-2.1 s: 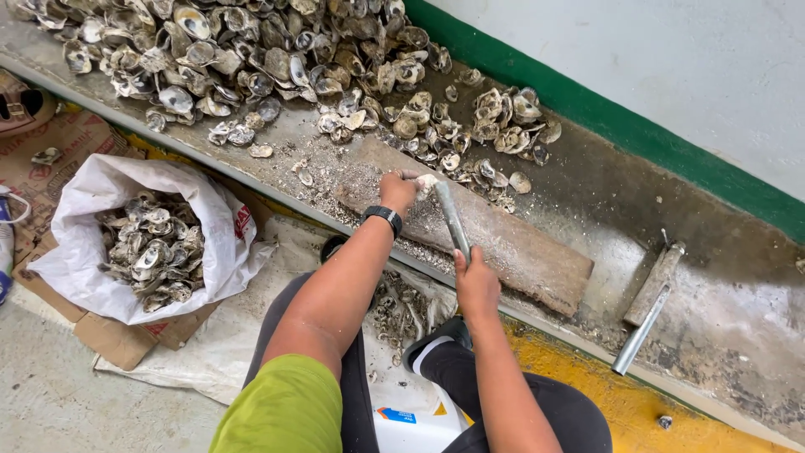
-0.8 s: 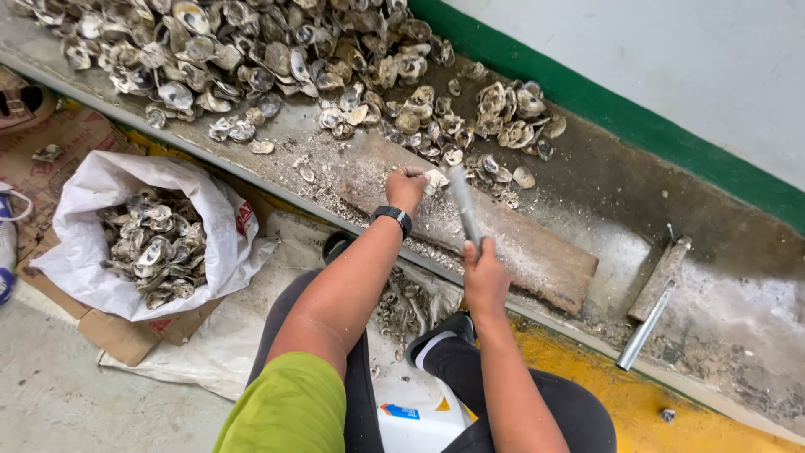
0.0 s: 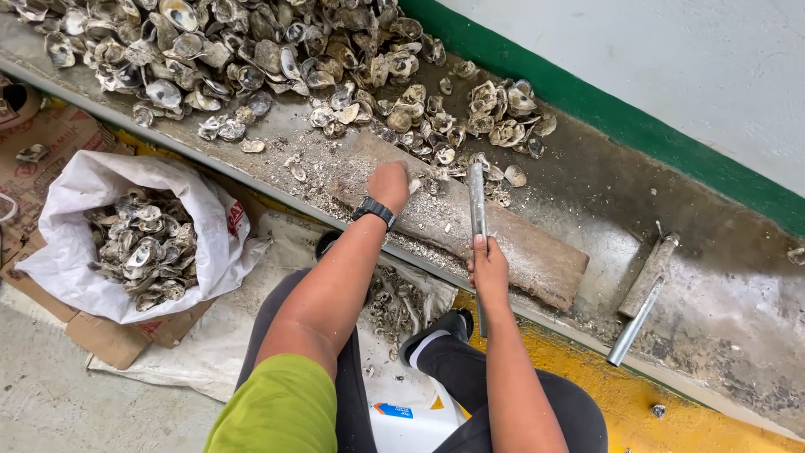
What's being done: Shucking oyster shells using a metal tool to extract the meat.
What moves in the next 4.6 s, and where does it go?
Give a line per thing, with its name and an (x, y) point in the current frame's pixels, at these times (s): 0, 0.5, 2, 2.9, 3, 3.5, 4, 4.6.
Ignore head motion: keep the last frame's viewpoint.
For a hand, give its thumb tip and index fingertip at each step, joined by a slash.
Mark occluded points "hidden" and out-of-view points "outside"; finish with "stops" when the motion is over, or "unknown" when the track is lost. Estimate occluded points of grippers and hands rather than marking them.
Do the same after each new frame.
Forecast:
metal pipe hammer with spike: (479, 233) (482, 228) (516, 235) (539, 242) (542, 241) (539, 241) (460, 252) (445, 227)
pale oyster shell: (413, 185) (406, 184) (406, 157) hidden hidden hidden hidden hidden
small rough oyster shell: hidden hidden hidden hidden hidden (455, 127) (409, 177) (392, 188)
left hand: (407, 177)/(406, 177) (399, 189)/(392, 169) (414, 164)/(407, 169) (376, 146)/(375, 133) (434, 145)/(443, 133) (457, 140)/(467, 124) (409, 178)/(413, 165) (391, 184)/(387, 179)
right hand: (477, 236)/(471, 250) (478, 234)/(475, 244) (515, 231)/(498, 237) (552, 234)/(528, 237) (556, 234)/(532, 236) (554, 231)/(530, 234) (461, 238)/(449, 249) (445, 238)/(451, 249)

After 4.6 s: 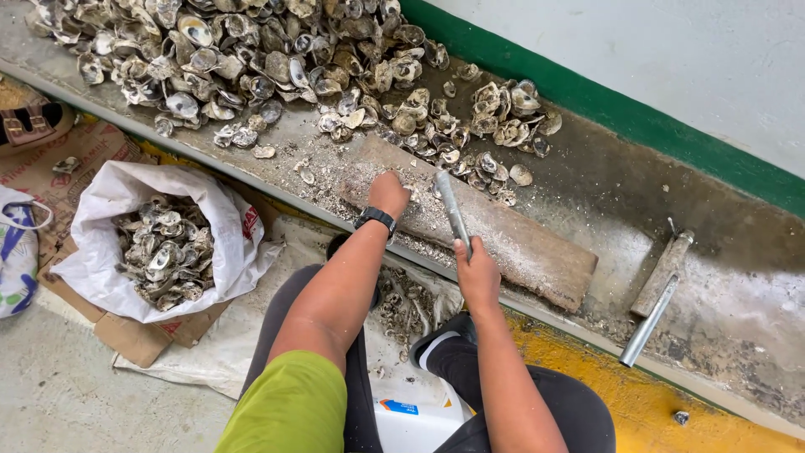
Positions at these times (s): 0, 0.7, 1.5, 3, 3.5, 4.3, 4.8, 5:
metal pipe hammer with spike: (458, 229) (444, 237) (464, 225) (515, 254) (528, 248) stops
small rough oyster shell: (406, 193) (409, 193) (420, 171) hidden hidden hidden hidden hidden
left hand: (406, 189)/(402, 184) (407, 190)/(403, 185) (416, 172)/(415, 167) (174, 222)/(169, 223) (424, 184)/(404, 151) (444, 211)/(449, 176) (437, 217)/(447, 216) (432, 128)/(434, 116)
right hand: (457, 239)/(464, 251) (445, 247)/(460, 250) (457, 244)/(461, 248) (520, 234)/(506, 245) (533, 230)/(519, 240) stops

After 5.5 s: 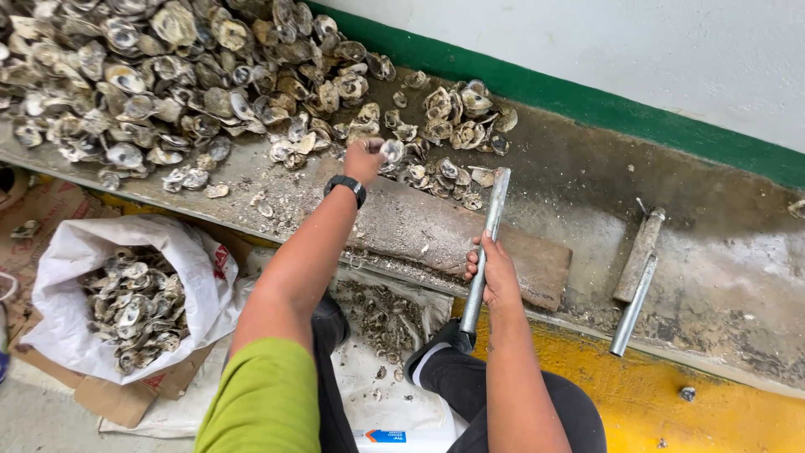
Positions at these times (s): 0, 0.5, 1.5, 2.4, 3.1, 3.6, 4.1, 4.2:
metal pipe hammer with spike: (485, 250) (415, 243) (465, 218) (465, 262) (473, 255) (453, 258) (411, 250) (409, 252)
small gray oyster shell: (391, 151) (373, 216) (380, 218) hidden hidden hidden hidden hidden
round cream oyster shell: (362, 130) (362, 130) (362, 130) (362, 130) (357, 131) (379, 222) (374, 217) (372, 217)
left hand: (386, 152)/(385, 140) (360, 211)/(363, 208) (365, 204)/(364, 202) (132, 293)/(114, 284) (359, 136)/(360, 123) (379, 228)/(370, 207) (360, 219)/(358, 213) (359, 219)/(358, 213)
right hand: (487, 231)/(476, 241) (418, 257)/(429, 265) (458, 243)/(452, 244) (477, 241)/(455, 255) (486, 238)/(462, 251) (460, 240)/(443, 255) (415, 265)/(428, 269) (412, 266)/(428, 268)

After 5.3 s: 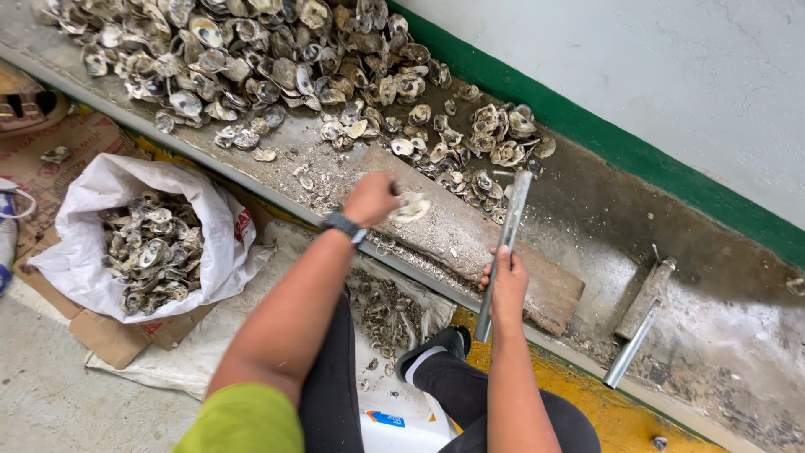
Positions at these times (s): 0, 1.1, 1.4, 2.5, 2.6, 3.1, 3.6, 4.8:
metal pipe hammer with spike: (503, 255) (527, 264) (529, 266) (493, 256) (484, 255) (469, 249) (472, 229) (472, 235)
white oyster shell: hidden hidden hidden (418, 172) (416, 169) (413, 194) (417, 198) (429, 183)
bunch of oyster shells: (503, 133) (515, 120) (489, 123) (472, 133) stops
left hand: (399, 201)/(395, 201) (524, 155)/(542, 134) (487, 150)/(507, 143) (419, 174)/(421, 169) (413, 173)/(416, 169) (408, 187)/(403, 187) (409, 198)/(402, 196) (419, 187)/(414, 185)
right hand: (502, 246)/(490, 251) (548, 254)/(522, 252) (549, 255)/(523, 253) (497, 245)/(482, 254) (486, 247)/(472, 256) (466, 252)/(460, 259) (460, 253)/(459, 265) (466, 249)/(467, 261)

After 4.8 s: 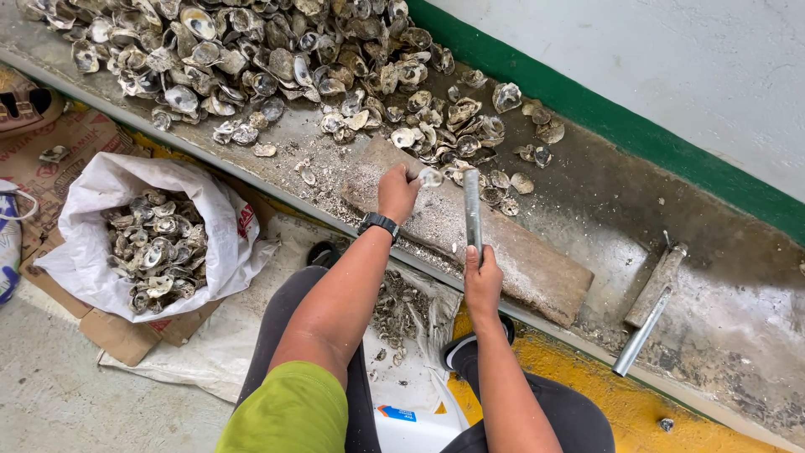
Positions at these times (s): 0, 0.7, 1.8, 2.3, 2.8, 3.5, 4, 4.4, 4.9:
metal pipe hammer with spike: (474, 232) (509, 237) (480, 218) (503, 242) (529, 244) (539, 245) (512, 223) (494, 223) (493, 213)
white oyster shell: (429, 177) (420, 194) (430, 169) (375, 147) (141, 260) hidden hidden hidden hidden
lumpy brown oyster shell clump: hidden hidden hidden hidden hidden (470, 143) (457, 212) (470, 222) (470, 220)
left hand: (419, 182)/(413, 181) (408, 193)/(405, 191) (425, 174)/(418, 173) (367, 148)/(362, 148) (207, 209)/(183, 197) (473, 154)/(474, 147) (450, 199)/(455, 196) (483, 225)/(466, 214) (485, 228)/(465, 212)
right hand: (469, 246)/(470, 257) (485, 261)/(479, 255) (475, 243)/(475, 256) (502, 236)/(488, 247) (539, 235)/(516, 241) (550, 236)/(525, 240) (494, 225)/(493, 221) (462, 240)/(481, 231) (472, 245)/(481, 236)

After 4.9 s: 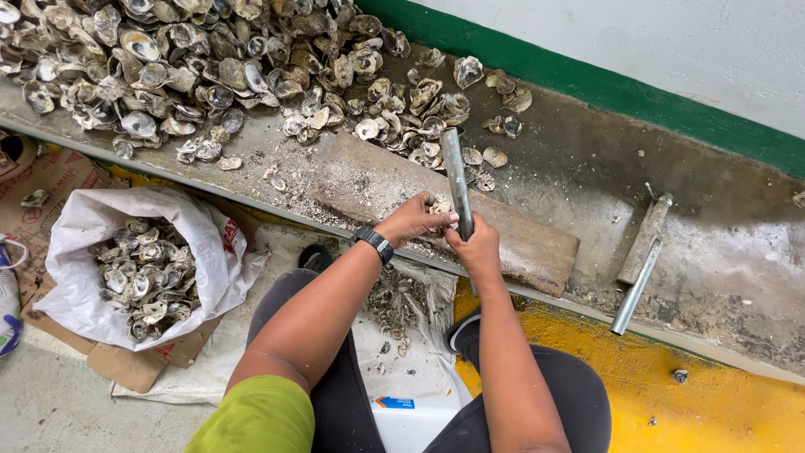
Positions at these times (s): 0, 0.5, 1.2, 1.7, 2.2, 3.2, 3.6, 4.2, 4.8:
metal pipe hammer with spike: (460, 199) (503, 218) (506, 236) (452, 215) (458, 199) (473, 216) (450, 208) (445, 215) (430, 222)
lumpy brown oyster shell clump: (440, 209) (433, 201) (407, 173) (397, 190) (396, 189) (398, 177) (400, 184) stops
left hand: (454, 216)/(436, 202) (431, 184)/(439, 196) (408, 190)/(404, 168) (396, 190)/(386, 181) (394, 192)/(385, 179) (397, 184)/(390, 166) (392, 184)/(386, 178) stops
right hand: (445, 234)/(453, 224) (485, 212)/(483, 218) (504, 259)/(509, 261) (450, 233)/(459, 242) (447, 231)/(449, 237) (470, 219)/(467, 232) (449, 224)/(452, 239) (456, 242)/(454, 244) (433, 239)/(439, 255)

